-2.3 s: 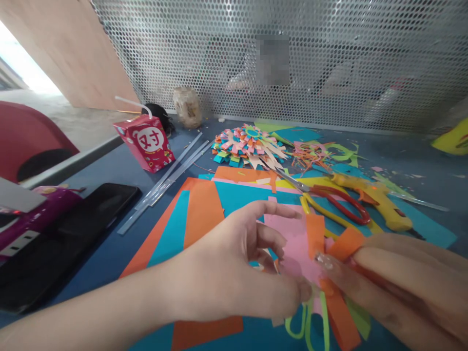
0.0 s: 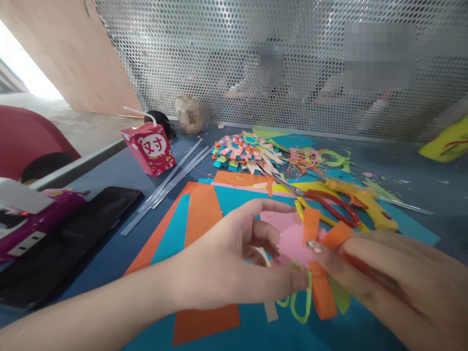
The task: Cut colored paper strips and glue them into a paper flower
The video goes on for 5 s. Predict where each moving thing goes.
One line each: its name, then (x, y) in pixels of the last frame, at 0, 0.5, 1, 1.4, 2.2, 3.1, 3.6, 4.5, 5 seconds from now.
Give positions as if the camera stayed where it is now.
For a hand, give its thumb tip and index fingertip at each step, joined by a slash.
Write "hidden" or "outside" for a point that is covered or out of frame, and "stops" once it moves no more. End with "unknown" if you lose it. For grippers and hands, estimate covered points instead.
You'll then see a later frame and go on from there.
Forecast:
pink, orange and green paper flower: (310, 253) (308, 251) (314, 253) (321, 251) (300, 224) (290, 219) (288, 210) (290, 211) (302, 226)
left hand: (309, 285)/(294, 216) (308, 271)/(291, 208) (313, 267)/(289, 202) (306, 270)/(294, 208) (284, 219)/(270, 177) (290, 230)/(271, 189) (295, 222)/(271, 190) (281, 227)/(277, 202) (285, 239)/(294, 214)
right hand: (331, 246)/(312, 254) (331, 256)/(313, 263) (333, 247)/(338, 271) (344, 245)/(361, 273) (302, 224)/(319, 252) (330, 214)/(322, 187) (302, 230)/(302, 229) (306, 242)/(308, 238) (307, 234)/(306, 230)

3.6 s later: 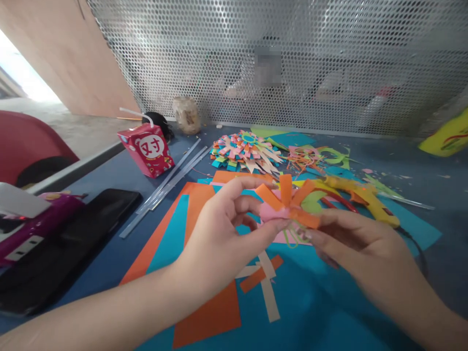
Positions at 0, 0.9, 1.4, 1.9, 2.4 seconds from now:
pink, orange and green paper flower: (287, 209) (289, 209) (301, 224) (299, 218) (299, 219)
left hand: (294, 220)/(270, 189) (280, 225)/(275, 200) (285, 237)/(293, 212) (284, 233)/(287, 208) (284, 236)/(289, 211)
right hand: (301, 229)/(302, 227) (307, 240)/(308, 236) (307, 232)/(306, 228) (310, 244)/(306, 240) (317, 248)/(314, 251)

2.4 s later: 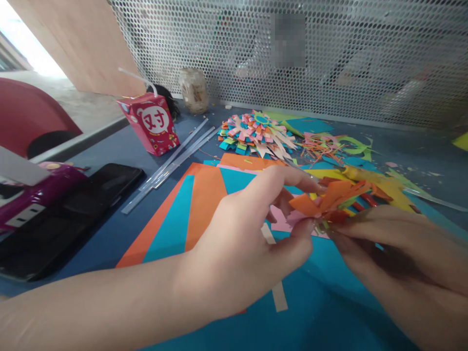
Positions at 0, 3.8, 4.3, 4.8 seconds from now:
pink, orange and green paper flower: (323, 206) (271, 177) (271, 174) (270, 173)
yellow hot glue gun: (385, 189) hidden hidden (384, 178)
left hand: (304, 224)/(315, 195) (276, 174)/(281, 193) (278, 173)/(276, 193) (279, 170)/(269, 190)

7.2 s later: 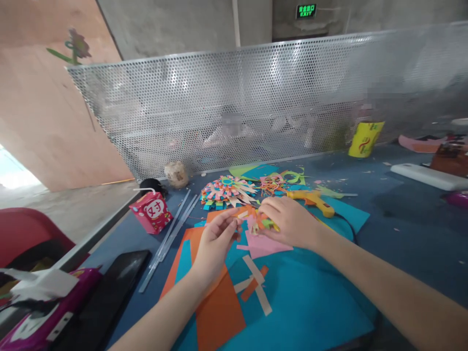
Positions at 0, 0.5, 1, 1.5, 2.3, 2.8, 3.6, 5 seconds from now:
left hand: (240, 219)/(239, 212) (253, 235)/(244, 214) (252, 234)/(244, 213) (248, 231)/(249, 217) (249, 233)/(250, 217) (245, 231)/(245, 217) (254, 233)/(246, 222) (239, 219)/(241, 214)
right hand: (258, 228)/(260, 218) (258, 239)/(253, 240) (260, 229)/(257, 232) (262, 227)/(254, 227) (265, 223)/(260, 226) (261, 227)/(255, 227) (258, 235)/(257, 240) unknown

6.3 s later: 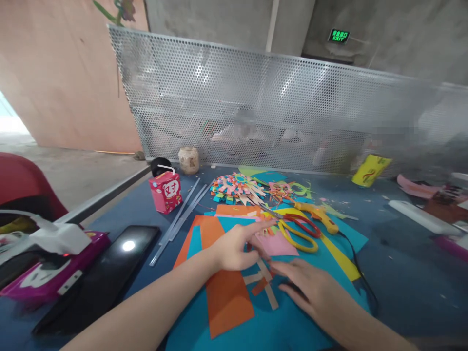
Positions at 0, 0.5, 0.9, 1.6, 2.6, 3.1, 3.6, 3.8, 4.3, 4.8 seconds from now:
short orange paper strip: (263, 283) (291, 289) (292, 285) (294, 279) stops
left hand: (251, 257)/(279, 225) (273, 274)/(297, 258) (298, 289)/(295, 232) (293, 271)/(279, 208) (288, 247)/(261, 186) (293, 251)/(268, 190) (294, 249)/(267, 190) (290, 251)/(264, 190) (287, 251)/(278, 192) (291, 250)/(271, 190)
right hand: (285, 277)/(269, 266) (305, 287)/(293, 269) (294, 274)/(287, 260) (295, 261)/(289, 253) (281, 247)/(281, 238) (287, 249)/(287, 250) (289, 244)/(288, 250) (287, 244)/(290, 255) (289, 249)/(292, 267) (292, 249)/(293, 267)

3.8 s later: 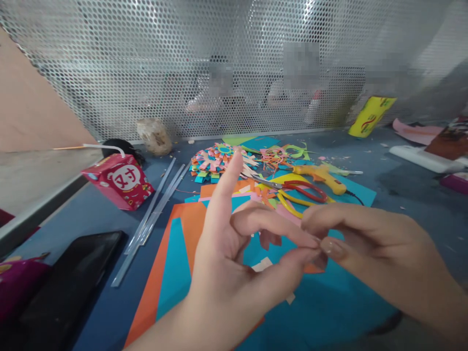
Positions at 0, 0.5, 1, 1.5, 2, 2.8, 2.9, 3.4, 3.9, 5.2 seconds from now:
left hand: (316, 254)/(256, 153) (308, 251)/(291, 147) (320, 256)/(272, 145) (318, 256)/(277, 148) (307, 249)/(218, 133) unknown
right hand: (305, 237)/(311, 253) (308, 243)/(315, 271) (315, 245)/(319, 272) (321, 254)/(314, 297) (326, 270)/(297, 311) (313, 263)/(312, 329) (315, 258)/(313, 292) (316, 248)/(303, 243) (293, 225)/(305, 235) (302, 264)/(282, 247)

